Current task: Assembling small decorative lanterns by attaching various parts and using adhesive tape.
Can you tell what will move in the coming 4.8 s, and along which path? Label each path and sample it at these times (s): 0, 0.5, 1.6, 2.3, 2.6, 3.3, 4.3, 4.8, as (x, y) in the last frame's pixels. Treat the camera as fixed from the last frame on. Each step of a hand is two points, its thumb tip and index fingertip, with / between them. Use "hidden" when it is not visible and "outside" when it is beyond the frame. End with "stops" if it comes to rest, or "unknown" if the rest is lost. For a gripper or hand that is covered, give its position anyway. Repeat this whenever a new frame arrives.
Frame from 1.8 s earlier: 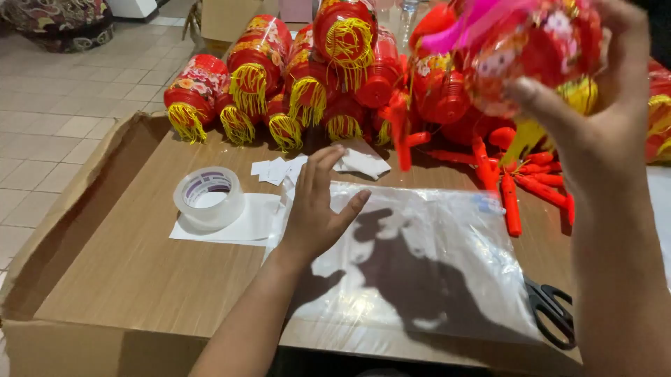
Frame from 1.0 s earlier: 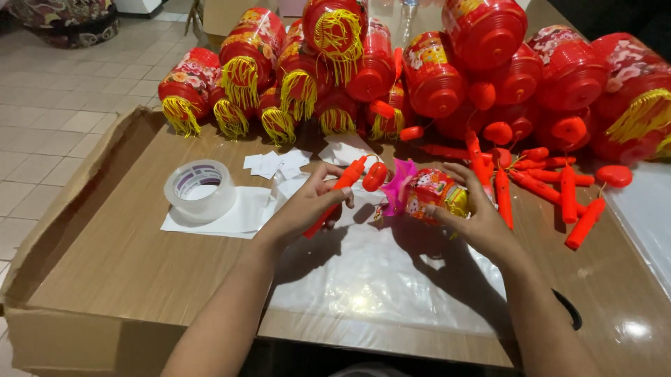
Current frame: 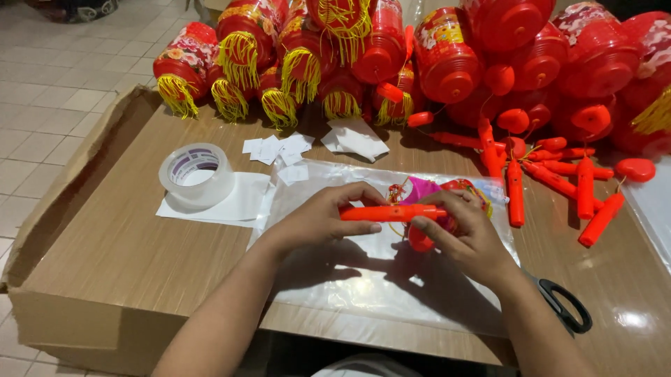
small red lantern with pink roof: (449, 203) (459, 202) (462, 211) (464, 212) (461, 210) (461, 208) (466, 202) (466, 202)
red tube lantern handle: (388, 213) (393, 189) (399, 186) (397, 186) (363, 173) (366, 161) (546, 172) (471, 230)
left hand: (380, 230)/(385, 205) (367, 181)/(365, 180) (357, 175)/(361, 168) (364, 188)/(365, 170) (333, 151)/(328, 187) (333, 151)/(348, 176) (375, 228)/(372, 217) (364, 222)/(366, 208)
right hand: (418, 223)/(416, 209) (442, 201)/(427, 202) (437, 207)/(437, 191) (442, 205)/(438, 192) (435, 215)/(442, 190) (396, 244)/(404, 207) (532, 179)/(526, 170) (470, 243)/(455, 219)

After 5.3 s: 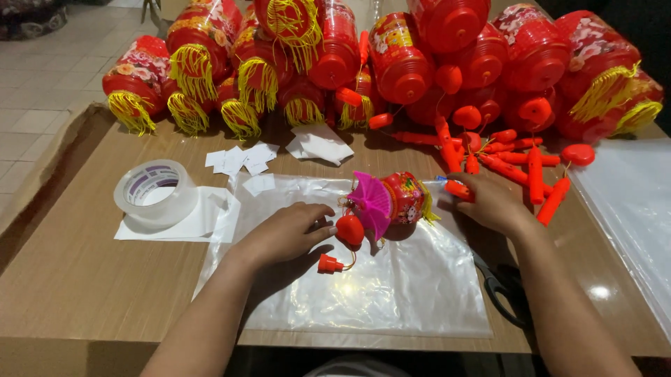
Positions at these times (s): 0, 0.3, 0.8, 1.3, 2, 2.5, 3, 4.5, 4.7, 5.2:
red tube lantern handle: (460, 191) (460, 189) (464, 185) (498, 172) (384, 231) (388, 227) (383, 231) (373, 223) (373, 227) (372, 221)
blue and white battery: (440, 179) (448, 175) (460, 169) (473, 162) (384, 174) (322, 182) (288, 178) (337, 209) (335, 213) hidden
blue and white battery: hidden hidden hidden (472, 170) (386, 181) (319, 191) (293, 187) (320, 214) (322, 213) (319, 202)
left hand: (331, 228)/(331, 217) (337, 232)/(337, 220) (336, 253)/(334, 227) (344, 256)/(352, 211) (367, 225)/(363, 223) (306, 165)/(320, 174) (285, 168)/(295, 177) (352, 212)/(343, 194) (355, 219)/(350, 206) (327, 219)/(321, 182)
right hand: (457, 208)/(447, 177) (451, 208)/(459, 185) (463, 200)/(469, 182) (475, 177)/(467, 175) (355, 249)/(355, 246) (361, 238)/(354, 218) (357, 240)/(350, 225) (366, 234)/(362, 220) (361, 238)/(357, 222) (364, 231)/(358, 217)

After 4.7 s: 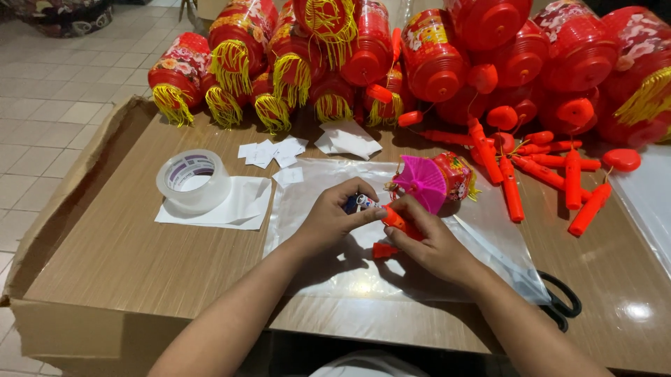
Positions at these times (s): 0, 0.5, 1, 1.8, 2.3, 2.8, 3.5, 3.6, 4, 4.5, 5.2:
small red lantern with pink roof: (443, 179) (443, 179) (443, 179) (443, 179) (429, 185) (357, 210) (357, 219) (359, 220) (361, 221) (370, 221) (374, 221)
red tube lantern handle: (401, 223) (400, 217) (404, 214) (418, 198) (450, 189) (430, 196) (408, 213) (408, 213) (407, 212) (406, 216) (410, 212)
blue and white battery: (352, 205) (350, 194) (365, 196) (410, 179) (449, 157) (419, 171) hidden hidden hidden hidden hidden
left hand: (383, 213)/(378, 201) (355, 212)/(351, 175) (374, 207)/(372, 169) (394, 255)/(392, 230) (351, 193)/(350, 180) (237, 125)/(246, 115) (371, 213)/(379, 195) (372, 216)/(380, 198) (373, 215)/(378, 197) (376, 219)/(384, 205) (371, 214)/(379, 199)
right hand: (388, 233)/(384, 217) (391, 226)/(385, 212) (394, 224)/(393, 204) (401, 206)/(397, 185) (441, 180)/(440, 163) (422, 195)/(419, 176) (394, 222)/(391, 197) (396, 222)/(391, 200) (396, 221)/(393, 200) (397, 217)/(385, 206) (409, 222)/(405, 205)

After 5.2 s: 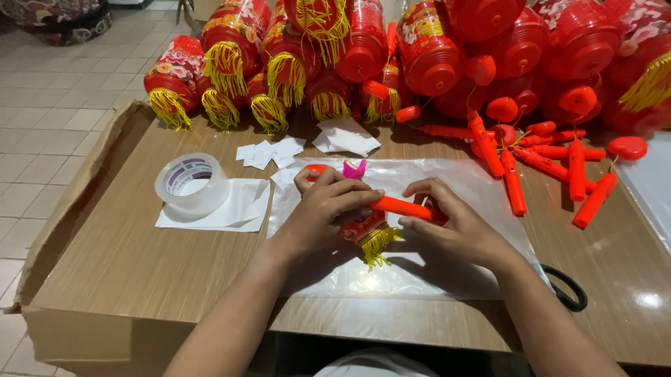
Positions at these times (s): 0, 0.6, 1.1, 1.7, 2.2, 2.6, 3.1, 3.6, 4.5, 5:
left hand: (369, 212)/(377, 197) (366, 209)/(372, 197) (363, 207)/(371, 194) (368, 208)/(373, 194) (366, 208)/(371, 192) (365, 202)/(371, 185) (370, 208)/(376, 194) (367, 206)/(370, 191) (369, 208)/(378, 194) (364, 198)/(362, 169)
right hand: (408, 219)/(403, 202) (407, 227)/(410, 200) (413, 221)/(417, 195) (416, 205)/(415, 198) (418, 209)/(422, 201) (408, 219)/(412, 187) (419, 192)/(413, 217) (410, 208)/(410, 201) (408, 218)/(384, 217) (414, 208)/(392, 203)

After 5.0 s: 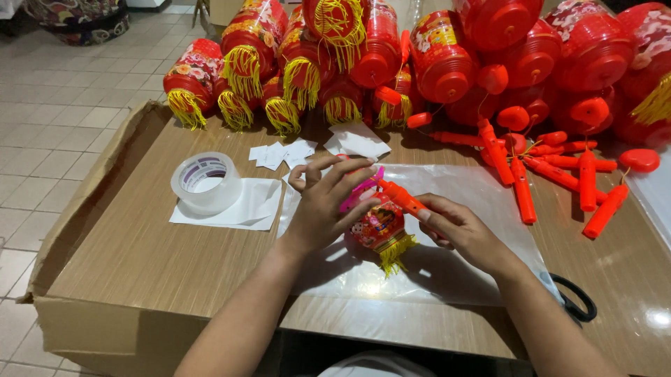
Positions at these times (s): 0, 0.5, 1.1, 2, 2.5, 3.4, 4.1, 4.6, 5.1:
small red lantern with pink roof: (377, 222) (379, 222) (387, 236) (393, 247) (386, 215) (369, 203) (364, 201) (390, 198) (397, 215)
red tube lantern handle: (414, 207) (430, 211) (443, 216) (461, 190) (470, 194) (468, 189) (463, 189) (451, 191) (451, 194)
left hand: (375, 200)/(375, 172) (353, 181)/(355, 164) (371, 189)/(378, 167) (390, 219)/(393, 202) (373, 206)/(378, 180) (370, 191)/(358, 168) (358, 179)/(358, 178) (374, 192)/(369, 199) (369, 187)/(360, 193)
right hand: (424, 212)/(402, 206) (433, 209)/(407, 204) (451, 214)/(424, 222) (474, 185)/(439, 187) (487, 191)/(449, 196) (486, 187)/(450, 188) (476, 179)/(442, 183) (462, 178)/(438, 191) (456, 170)/(434, 195)

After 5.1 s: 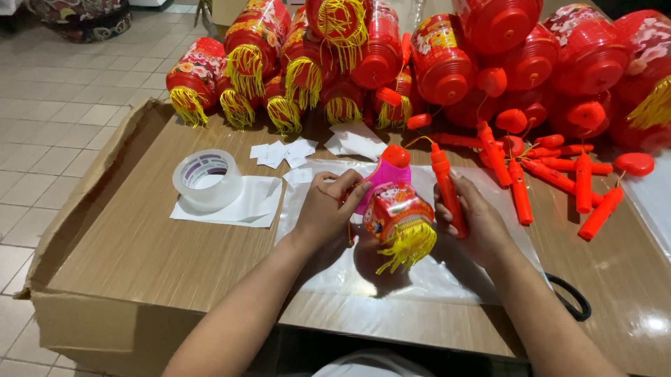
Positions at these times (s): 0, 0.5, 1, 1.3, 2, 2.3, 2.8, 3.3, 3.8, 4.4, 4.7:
small red lantern with pink roof: (396, 214) (351, 199) (349, 192) (339, 176) (327, 172) stops
red tube lantern handle: (450, 194) (436, 196) (438, 199) (435, 197) (413, 212) (403, 219) (401, 211) (408, 216) (408, 209) (408, 210) (404, 206)
left hand: (369, 186)/(360, 192) (342, 170)/(340, 161) (368, 196)/(361, 165) (336, 184)/(345, 162) (367, 194)/(365, 168) (385, 224)/(386, 204) (383, 213)/(373, 203) (387, 217)/(375, 204) (385, 212)/(370, 201) stops
right hand: (455, 171)/(433, 195) (442, 185)/(422, 190) (442, 184)/(424, 197) (435, 191)/(421, 194) (415, 212)/(402, 215) (410, 227)/(389, 216) (406, 219)/(394, 198) (408, 228)/(407, 213) (406, 219)/(403, 200) (410, 219)/(404, 201) (404, 225)/(401, 196)

